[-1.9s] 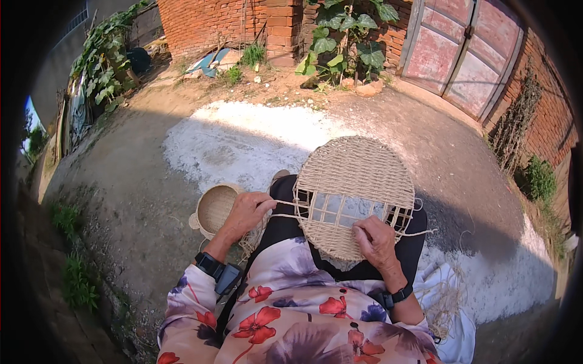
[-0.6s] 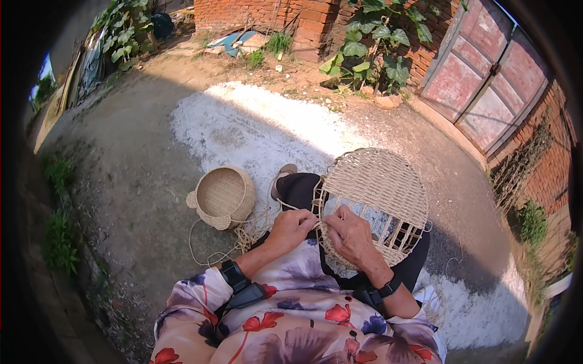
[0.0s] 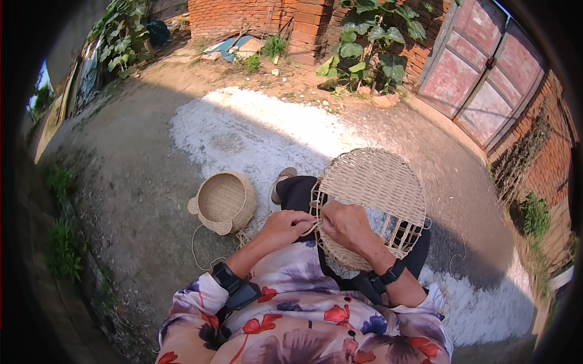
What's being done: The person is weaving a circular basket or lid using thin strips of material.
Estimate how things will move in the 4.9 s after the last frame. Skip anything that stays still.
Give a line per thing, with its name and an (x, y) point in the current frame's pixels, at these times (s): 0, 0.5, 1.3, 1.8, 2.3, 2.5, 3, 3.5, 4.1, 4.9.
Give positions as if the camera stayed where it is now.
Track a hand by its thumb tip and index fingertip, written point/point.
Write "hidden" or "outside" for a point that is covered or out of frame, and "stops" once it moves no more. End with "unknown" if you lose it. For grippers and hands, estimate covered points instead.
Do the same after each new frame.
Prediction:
long beige weaving cord: (315, 224) (283, 231) (288, 244) (309, 241) (259, 225) (218, 239) (293, 207) (248, 231) (308, 222) (319, 215)
left hand: (309, 225)/(312, 212) (290, 195)/(289, 186) (276, 198)/(277, 193) (287, 228)/(288, 224) (228, 212)/(230, 208) (155, 233)/(153, 230) (293, 231)/(290, 241) (176, 218)/(171, 210) (299, 228)/(294, 229) (317, 221)/(310, 228)
right hand: (327, 219)/(326, 214) (311, 285)/(310, 281) (329, 291)/(329, 286) (366, 267)/(368, 267) (349, 279)/(344, 271) (352, 273)/(346, 268) (353, 256)/(348, 253) (351, 256)/(349, 252) (338, 227)/(331, 219) (329, 215)/(326, 208)

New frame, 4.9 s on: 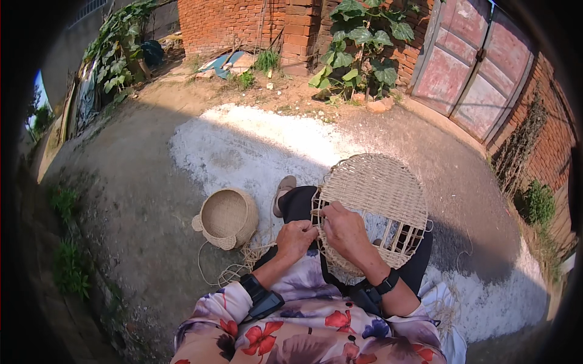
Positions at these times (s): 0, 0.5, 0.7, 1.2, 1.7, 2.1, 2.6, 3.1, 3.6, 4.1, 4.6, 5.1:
long beige weaving cord: (317, 225) (316, 229) (315, 224) (321, 222) (331, 228) (350, 228) (325, 218) (344, 232) (367, 222) (373, 239) (352, 227) (376, 234)
left hand: (316, 230)/(310, 237) (314, 233)/(308, 234) (313, 222)/(310, 226) (318, 222)/(314, 226) (315, 223)/(312, 225) (331, 233)/(331, 229) (326, 234)/(326, 232) (328, 240)/(329, 232) (355, 240)/(354, 237) stops
right hand: (326, 223)/(322, 217) (323, 227)/(323, 226) (321, 232)/(322, 225) (327, 224)/(326, 217) (346, 229)/(341, 224) (378, 215)/(369, 221) (334, 219)/(335, 214) (362, 231)/(366, 217) (393, 229)/(390, 231) (399, 235)/(395, 236) (354, 231)/(358, 223) (397, 247)/(402, 242)

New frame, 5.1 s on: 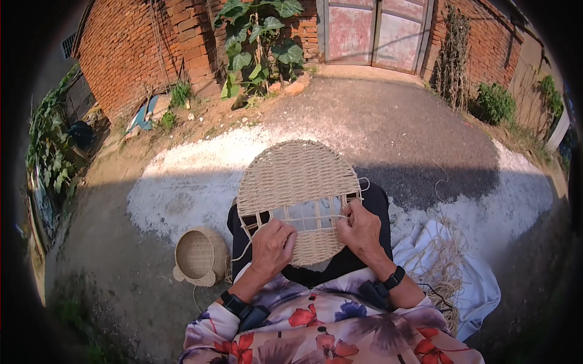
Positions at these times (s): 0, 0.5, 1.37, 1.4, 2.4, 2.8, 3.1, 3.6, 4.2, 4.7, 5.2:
large round partly woven basket: (299, 201) (297, 202) (297, 201) (297, 201) (312, 202) (312, 202) (309, 201) (304, 202) (292, 206) stops
long beige weaving cord: (314, 217) (322, 221) (327, 217) (330, 218) (355, 203) (351, 210) (355, 217) (347, 219) (357, 222) (364, 221) (350, 231)
left hand: (293, 236)/(293, 233) (320, 232)/(318, 229) (330, 234)/(322, 231) (330, 234)/(323, 230) (336, 213)/(334, 199) (347, 214)/(344, 211) (345, 220)/(341, 219) (314, 206)/(316, 199) (287, 213)/(291, 204) (286, 214)/(287, 207) (283, 215)/(283, 208)
right hand: (344, 220)/(347, 212) (331, 218)/(334, 215) (337, 214)/(338, 205) (344, 213)/(344, 203) (372, 204)/(376, 205) (362, 213)/(365, 212) (358, 227)/(361, 226) (355, 226)/(358, 224) (374, 225)/(376, 223) (377, 220)/(383, 219) (355, 229)/(359, 221)

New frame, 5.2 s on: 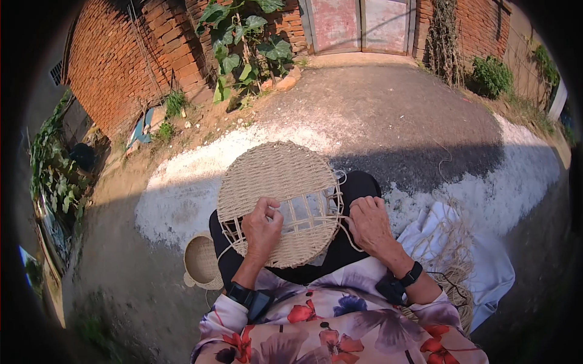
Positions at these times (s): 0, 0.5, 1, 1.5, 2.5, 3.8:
long beige weaving cord: (345, 223) (343, 218) (359, 215) (368, 216) (337, 217) (352, 214)
left hand: (275, 213)/(274, 206) (277, 207)/(277, 203) (277, 206)/(279, 203) (280, 206)/(280, 204) (279, 209)/(281, 205) (274, 240)/(270, 228)
right hand: (351, 221)/(354, 212) (349, 220)/(349, 213) (382, 206)/(381, 194) (419, 208)/(422, 204) (348, 217)/(351, 212) (355, 222)/(354, 208)

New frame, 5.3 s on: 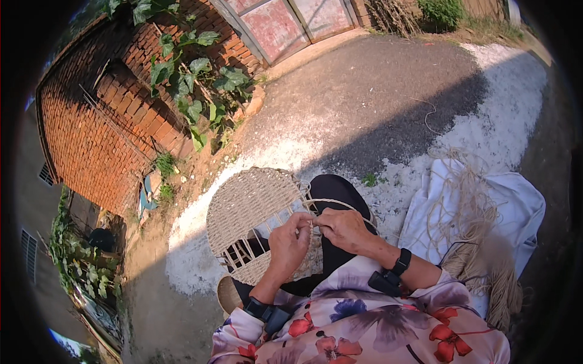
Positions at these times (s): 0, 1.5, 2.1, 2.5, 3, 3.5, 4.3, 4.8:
long beige weaving cord: (323, 214) (323, 223) (398, 205) (350, 216) (318, 212) (311, 207) (306, 204) (303, 208)
left hand: (305, 230)/(307, 220) (313, 224)/(311, 222) (317, 227)/(319, 222) (299, 225)/(295, 224) (293, 217)/(289, 213) (296, 217)/(297, 209) (293, 218)/(294, 204) (288, 230)/(290, 211)
right hand: (323, 230)/(318, 225) (333, 228)/(338, 224) (484, 187)/(487, 187) (439, 209)/(443, 205) (313, 237)/(306, 220) (307, 235)/(309, 227) (316, 238)/(314, 229) (317, 229)/(308, 221)

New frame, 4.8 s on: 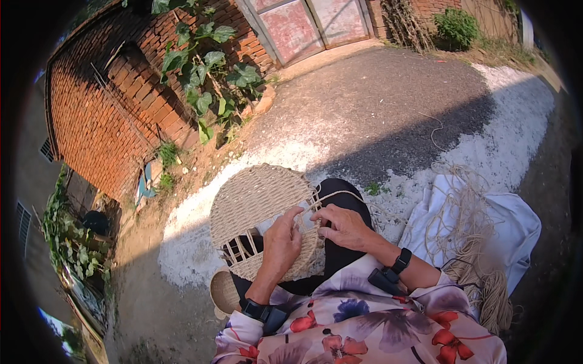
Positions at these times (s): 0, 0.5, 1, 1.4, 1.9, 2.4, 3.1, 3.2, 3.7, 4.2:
long beige weaving cord: (312, 207) (312, 206) (298, 219) (275, 233) (286, 219) (294, 218) (273, 247) (262, 247) (263, 234) (269, 233)
left hand: (295, 228)/(300, 210) (273, 231)/(278, 228) (259, 234)/(263, 230) (256, 245)/(263, 242) (272, 200)/(278, 196) (294, 224)/(291, 217) (244, 247)/(247, 246) (231, 248)/(237, 251) (257, 219)/(261, 217) (266, 239)/(264, 229)
right hand: (324, 229)/(315, 221) (341, 213)/(332, 208) (322, 224)/(313, 216) (306, 234)/(293, 226) (303, 252)/(292, 234) (298, 245)/(295, 238) (310, 240)/(295, 235) (302, 244)/(287, 237) (281, 265)/(269, 246) (278, 260)/(272, 248)

